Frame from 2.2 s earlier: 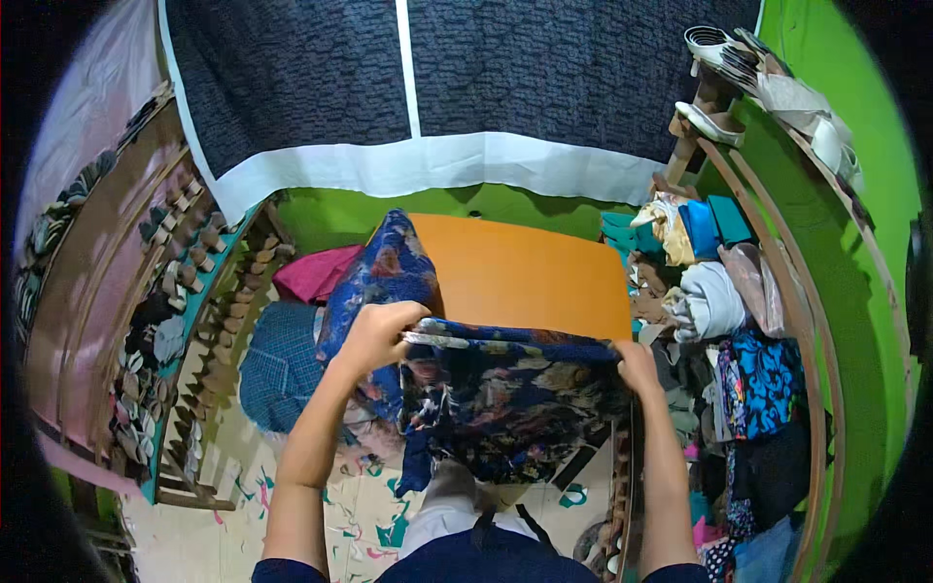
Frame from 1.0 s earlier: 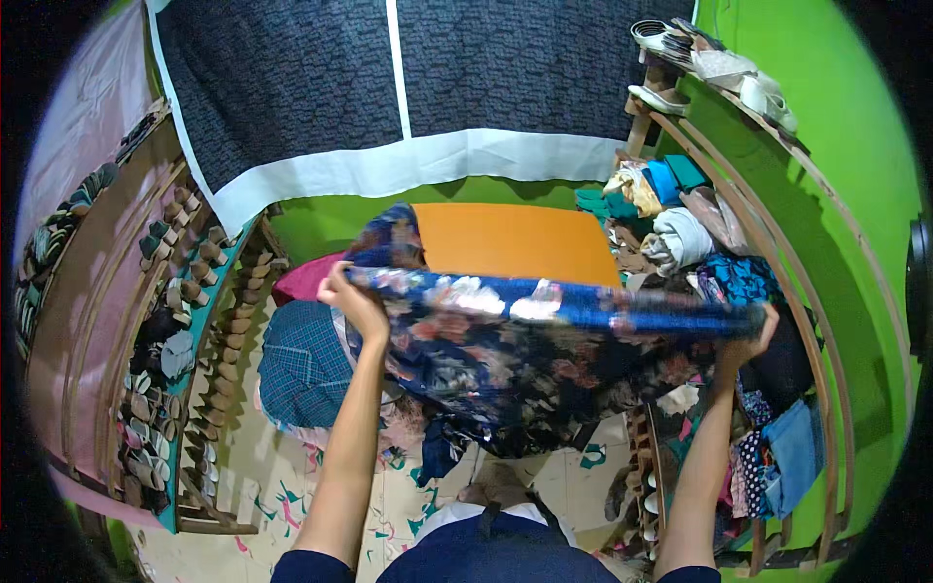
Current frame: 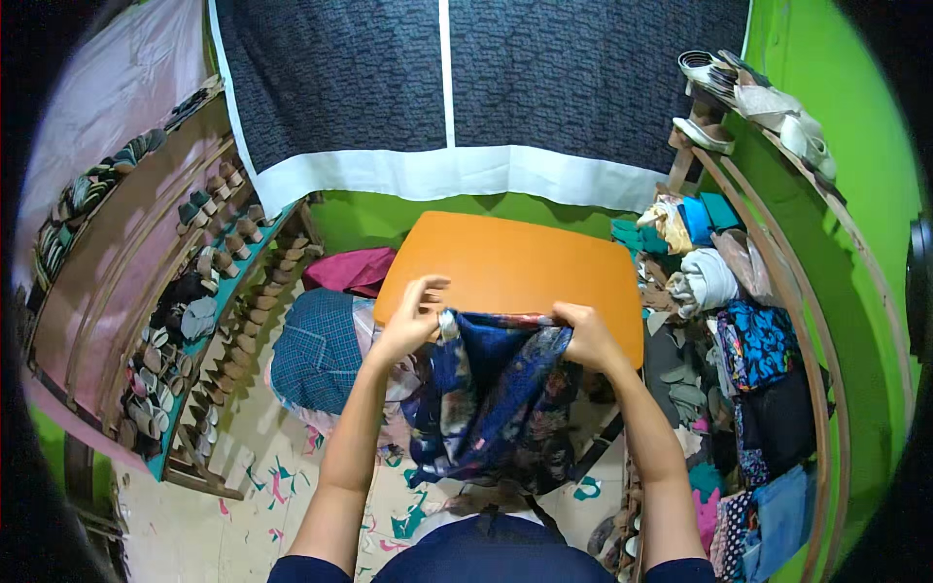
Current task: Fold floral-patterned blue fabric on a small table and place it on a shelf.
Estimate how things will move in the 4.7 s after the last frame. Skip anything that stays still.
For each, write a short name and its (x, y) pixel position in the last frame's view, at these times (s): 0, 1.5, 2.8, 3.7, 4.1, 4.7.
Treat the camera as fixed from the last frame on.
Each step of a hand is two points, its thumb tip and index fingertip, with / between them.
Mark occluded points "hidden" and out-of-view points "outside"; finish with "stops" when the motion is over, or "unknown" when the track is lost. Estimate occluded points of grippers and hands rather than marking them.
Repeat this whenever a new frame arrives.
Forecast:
blue floral fabric: (493, 394) (462, 363) (520, 233) (520, 279) (518, 289) (515, 317)
left hand: (451, 312)/(456, 290) (351, 222)/(355, 211) (410, 153)/(412, 146) (509, 310)/(505, 291) (435, 354)/(421, 335) (427, 363)/(398, 344)
right hand: (557, 336)/(552, 323) (569, 389)/(560, 374) (610, 182)/(618, 179) (557, 303)/(564, 286) (580, 384)/(589, 373) (591, 405)/(599, 409)

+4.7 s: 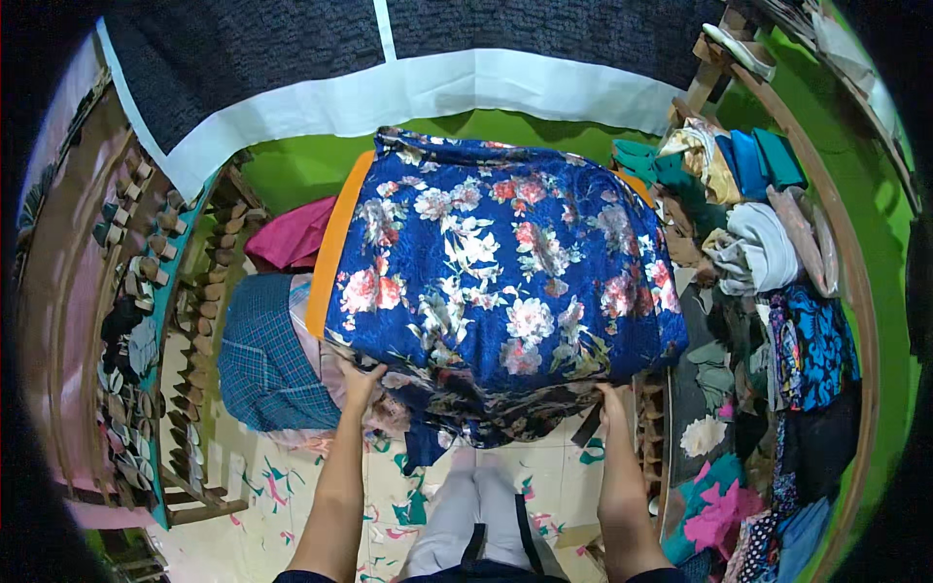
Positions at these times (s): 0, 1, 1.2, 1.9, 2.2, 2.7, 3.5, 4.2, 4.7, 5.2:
blue floral fabric: (496, 284) (486, 326) (497, 332) (507, 467) (505, 540) outside (527, 257) (510, 232) (502, 247) (489, 274)
left hand: (389, 366)/(349, 345) (294, 344)/(301, 338) (305, 353)/(281, 339) (331, 541)/(312, 492) (345, 579)/(348, 557) (298, 532)/(297, 521) (333, 120)/(344, 99) (480, 210)/(471, 184) (490, 253)/(483, 230) (406, 420)/(404, 402)
right hand: (598, 384)/(605, 382) (651, 408)/(647, 399) (668, 388)/(669, 367) (699, 474)/(717, 439) (713, 526)/(713, 511) (769, 452)/(773, 434) (731, 150)/(744, 131) (578, 203)/(593, 178) (541, 246)/(549, 223) (588, 380)/(595, 369)

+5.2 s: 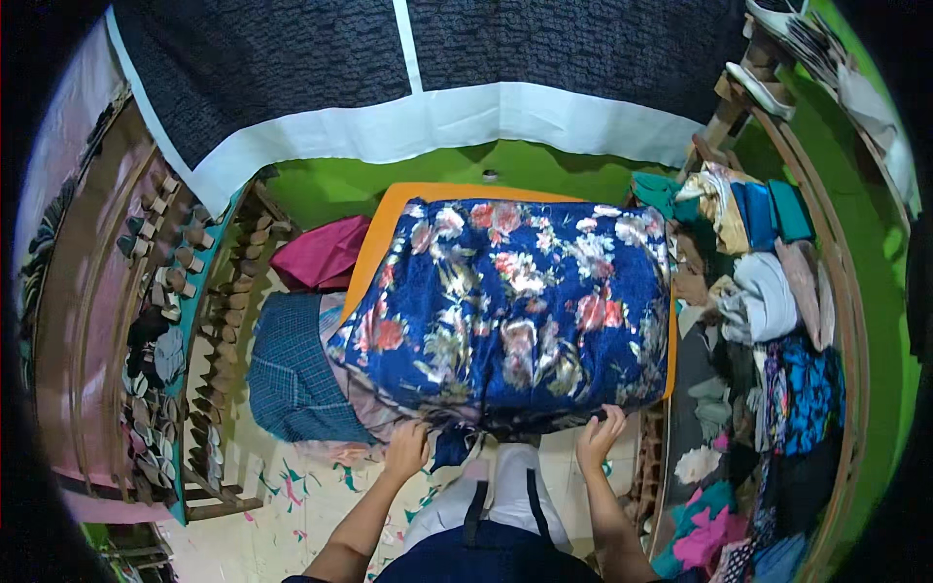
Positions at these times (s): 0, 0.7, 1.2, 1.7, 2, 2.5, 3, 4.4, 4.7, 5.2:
blue floral fabric: (507, 313) (524, 314) (511, 344) (512, 352) (518, 350) (509, 332) (518, 310) (533, 424) (564, 361) (546, 267)
left hand: (426, 443)/(424, 426) (449, 415)/(418, 397) (421, 418)/(418, 416) (403, 408)/(405, 412) (395, 404)/(390, 410) (419, 340)/(396, 323) (407, 330)/(350, 315) (359, 371)/(361, 356) (381, 209)/(386, 202) (396, 147)/(403, 150)
right hand: (593, 414)/(601, 404) (590, 415)/(612, 412) (611, 419)/(612, 408) (639, 407)/(648, 387) (640, 415)/(648, 390) (639, 361)/(661, 354) (635, 333)/(664, 324) (734, 389)/(731, 374) (767, 277)/(768, 279) (687, 208)/(686, 212)

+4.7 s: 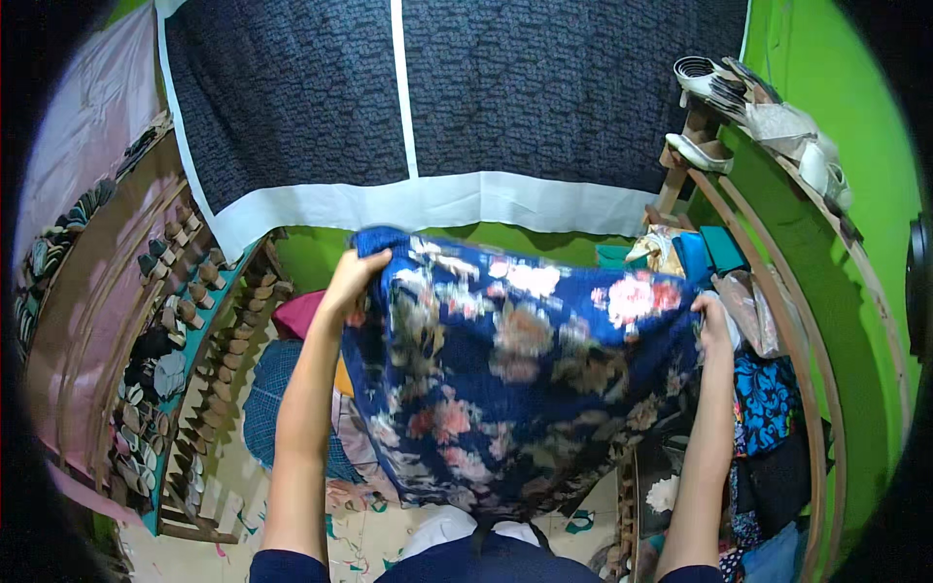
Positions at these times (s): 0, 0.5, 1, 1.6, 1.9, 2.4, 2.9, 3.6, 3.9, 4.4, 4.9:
blue floral fabric: (513, 372) (508, 316) (484, 330) (486, 340) (492, 344) (483, 363) (455, 465) (494, 548) (503, 434) (497, 294) (477, 332)
left hand: (386, 256)/(389, 255) (395, 221)/(400, 225) (395, 283)/(366, 274) (398, 416)/(344, 400) (393, 407)/(364, 401) (405, 416)/(400, 409) (343, 492)/(346, 481) (296, 474)/(300, 456) (312, 308)/(321, 304) (381, 185)/(383, 191) (417, 259)/(397, 256)
right hand: (692, 301)/(692, 302) (629, 265)/(629, 268) (586, 327)/(612, 321) (593, 426)/(635, 413) (587, 422)/(607, 417) (532, 447)/(542, 437) (601, 514)/(607, 488) (720, 432)/(709, 419) (707, 288)/(698, 280) (615, 192)/(614, 191) (565, 262)/(587, 255)

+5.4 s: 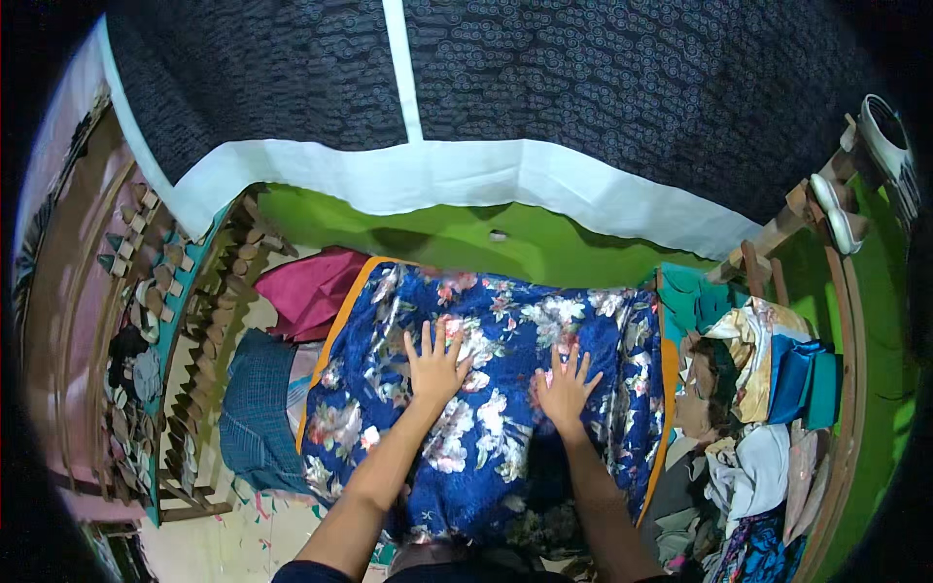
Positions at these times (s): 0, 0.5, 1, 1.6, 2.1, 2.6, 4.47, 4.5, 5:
blue floral fabric: (488, 401) (482, 420) (489, 429) (498, 428) (484, 432) (482, 435) (401, 401) (406, 397) (416, 395)
left hand: (470, 358)/(459, 330) (469, 452)/(459, 425) (518, 502)/(515, 479) (624, 526)/(606, 493) (618, 509)/(604, 491) (603, 509)/(602, 494) (410, 442)/(379, 417) (418, 439)/(389, 414) (443, 422)/(414, 397)
right hand: (541, 372)/(559, 348) (491, 454)/(500, 426) (557, 486)/(562, 466) (627, 432)/(633, 418) (625, 407)/(625, 392) (640, 388)/(626, 380) (504, 344)/(531, 325) (509, 343)/(539, 327) (501, 350)/(506, 332)

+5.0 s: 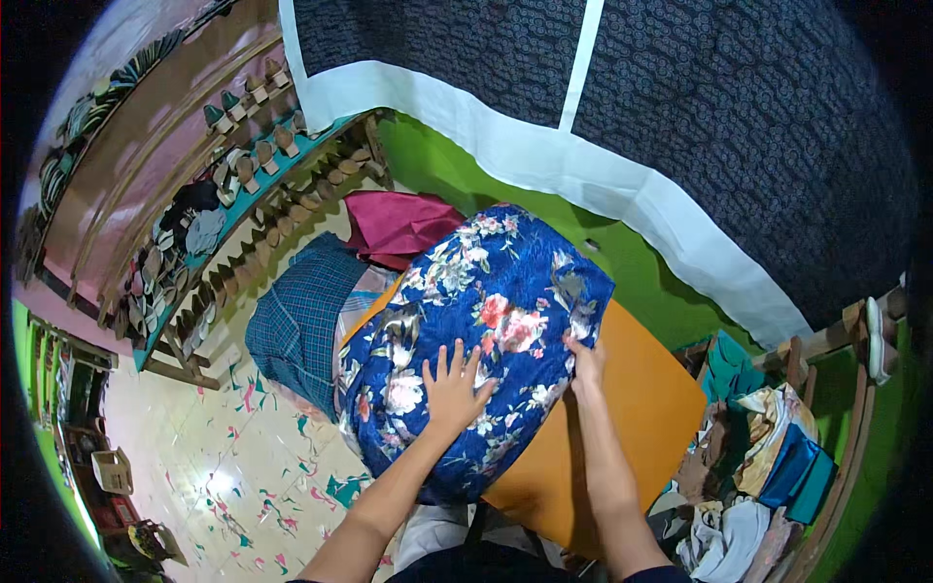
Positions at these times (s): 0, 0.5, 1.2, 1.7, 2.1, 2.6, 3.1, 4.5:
blue floral fabric: (478, 347) (497, 343) (465, 380) (458, 394) (453, 394) (455, 385) (467, 377) (450, 394)
left hand: (494, 381)/(479, 347) (513, 396)/(513, 359) (422, 484)/(407, 455) (364, 475)/(352, 440) (343, 463)/(343, 449) (394, 491)/(376, 464) (432, 521)/(418, 503) (389, 485)/(366, 463)
right hand: (568, 340)/(578, 326) (604, 316)/(611, 309) (478, 483)/(492, 474) (389, 505)/(401, 494) (398, 495)/(397, 488) (433, 490)/(431, 485) (450, 494)/(460, 485) (453, 505)/(462, 496)

